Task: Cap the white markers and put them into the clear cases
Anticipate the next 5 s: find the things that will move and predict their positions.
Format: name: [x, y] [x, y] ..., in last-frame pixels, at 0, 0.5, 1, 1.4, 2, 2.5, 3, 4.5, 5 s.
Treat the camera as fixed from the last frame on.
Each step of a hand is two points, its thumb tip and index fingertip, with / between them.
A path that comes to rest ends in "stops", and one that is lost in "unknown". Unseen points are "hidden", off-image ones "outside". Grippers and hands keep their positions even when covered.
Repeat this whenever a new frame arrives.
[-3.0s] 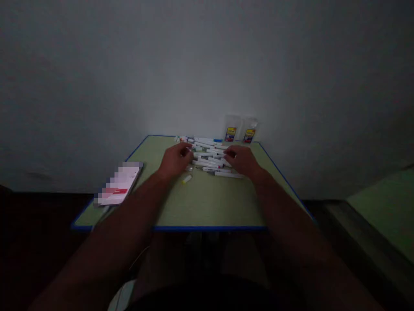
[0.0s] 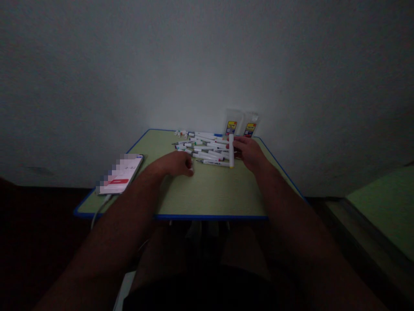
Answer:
white cap with yellow tip: [191, 170] [196, 163] [197, 152] [196, 150] stops
left hand: [191, 173]/[187, 171] [201, 159]/[198, 163] [197, 148]/[199, 149] [195, 147]/[198, 147] [194, 147]/[199, 147] [194, 148]/[197, 142] [194, 148]/[196, 144] stops
right hand: [229, 143]/[227, 141] [229, 144]/[225, 143] [228, 144]/[226, 142] [230, 141]/[228, 141] [230, 142]/[227, 141] [233, 141]/[230, 139] [230, 142]/[230, 140] [228, 146]/[232, 142] [224, 150]/[228, 144]

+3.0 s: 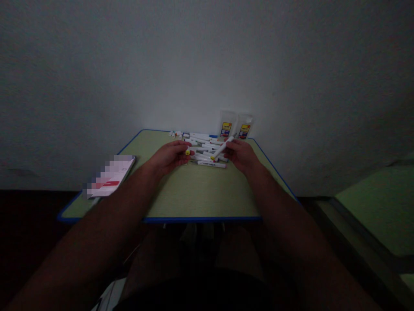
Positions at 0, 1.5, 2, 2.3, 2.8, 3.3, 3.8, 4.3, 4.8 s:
white marker with yellow end: [222, 149] [224, 150] [222, 152] [220, 152] [212, 153] [208, 155] stops
right hand: [224, 144]/[224, 141] [222, 147]/[226, 143] [218, 152]/[222, 145] [217, 151]/[220, 146] [215, 156]/[217, 151] [214, 158]/[217, 154] [212, 158]/[216, 154] [212, 158]/[217, 155] [212, 151]/[220, 151]

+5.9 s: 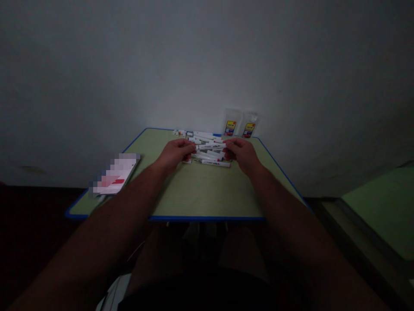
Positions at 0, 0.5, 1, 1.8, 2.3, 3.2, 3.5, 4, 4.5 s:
white marker with yellow end: [215, 146] [215, 145] [214, 145] [213, 145] [212, 147] [211, 149] [211, 148] [210, 146] [204, 146]
white cap with yellow tip: [197, 148] [196, 147] [196, 146] [192, 148] [192, 150] [195, 150] [195, 150] [190, 143] [184, 137]
right hand: [223, 141]/[224, 144] [224, 139]/[227, 145] [224, 142]/[227, 143] [224, 145]/[227, 142] [223, 147]/[225, 144] [220, 148]/[224, 148] [222, 148]/[224, 148] [224, 146]/[227, 149] [217, 155]/[218, 155]

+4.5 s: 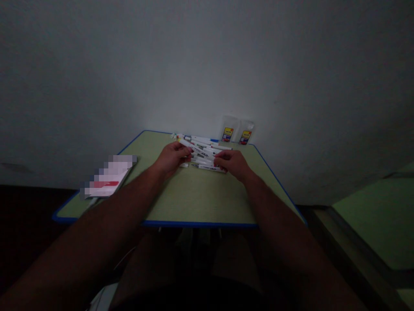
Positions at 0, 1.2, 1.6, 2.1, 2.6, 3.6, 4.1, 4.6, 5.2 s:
white marker with yellow end: [201, 151] [229, 150] [231, 150] [236, 145] [257, 111] [248, 126] stops
white cap with yellow tip: [182, 142] [216, 161] [216, 158] [222, 154] [243, 117] hidden hidden hidden hidden
left hand: [193, 150]/[192, 148] [199, 154]/[198, 152] [201, 164]/[200, 161] [205, 174]/[207, 173] [205, 174]/[210, 169] [201, 167]/[203, 164] stops
right hand: [214, 160]/[214, 160] [226, 143]/[229, 144] [239, 139]/[240, 143] [247, 135]/[252, 135] [275, 100]/[277, 102] [249, 119]/[251, 118] unknown

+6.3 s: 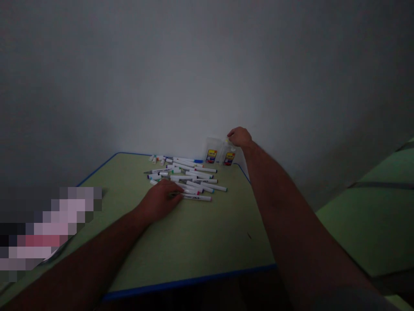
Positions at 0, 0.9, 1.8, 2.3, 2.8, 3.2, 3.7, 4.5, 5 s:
left hand: [181, 195]/[184, 193] [182, 195]/[184, 194] [181, 195]/[183, 192] [180, 188]/[180, 184] [160, 176]/[163, 174] [159, 177]/[162, 173] [160, 178]/[162, 176] [160, 178]/[161, 177] [162, 185]/[163, 183]
right hand: [231, 139]/[228, 137] [229, 141]/[227, 140] [234, 136]/[231, 135] [227, 156]/[225, 155] [212, 169]/[211, 173] [209, 178]/[207, 178] [200, 192]/[198, 192] [199, 197]/[196, 196] [200, 201]/[195, 198]

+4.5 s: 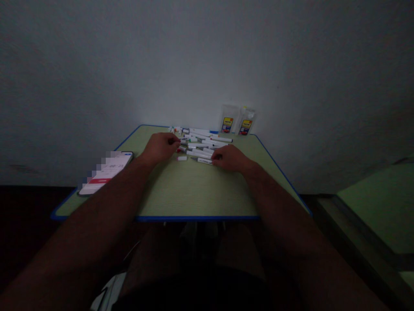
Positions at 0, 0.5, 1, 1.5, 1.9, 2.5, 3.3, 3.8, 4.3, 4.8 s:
white marker with pink end: [208, 162] [209, 162] [214, 146] [217, 143] [215, 143] [215, 144] [214, 146] [218, 148] stops
white cap with pink tip: [182, 158] [182, 158] [182, 158] [184, 157] [183, 158] [189, 146] [182, 142] [183, 144] [183, 148] [184, 149]
left hand: [179, 143]/[180, 144] [181, 149]/[182, 148] [181, 154]/[183, 153] [184, 160]/[184, 157] [180, 161]/[184, 159] [190, 151]/[191, 145] [183, 139]/[186, 139] [185, 143]/[186, 140] [186, 144]/[185, 144] [188, 145]/[186, 147]
right hand: [215, 161]/[212, 161] [216, 165]/[211, 163] [215, 150]/[215, 148] [215, 147]/[218, 147] [214, 149]/[214, 146] [212, 149]/[216, 148] [211, 150]/[215, 150] [215, 147]/[219, 150] [215, 147]/[219, 150] [214, 148]/[214, 150]

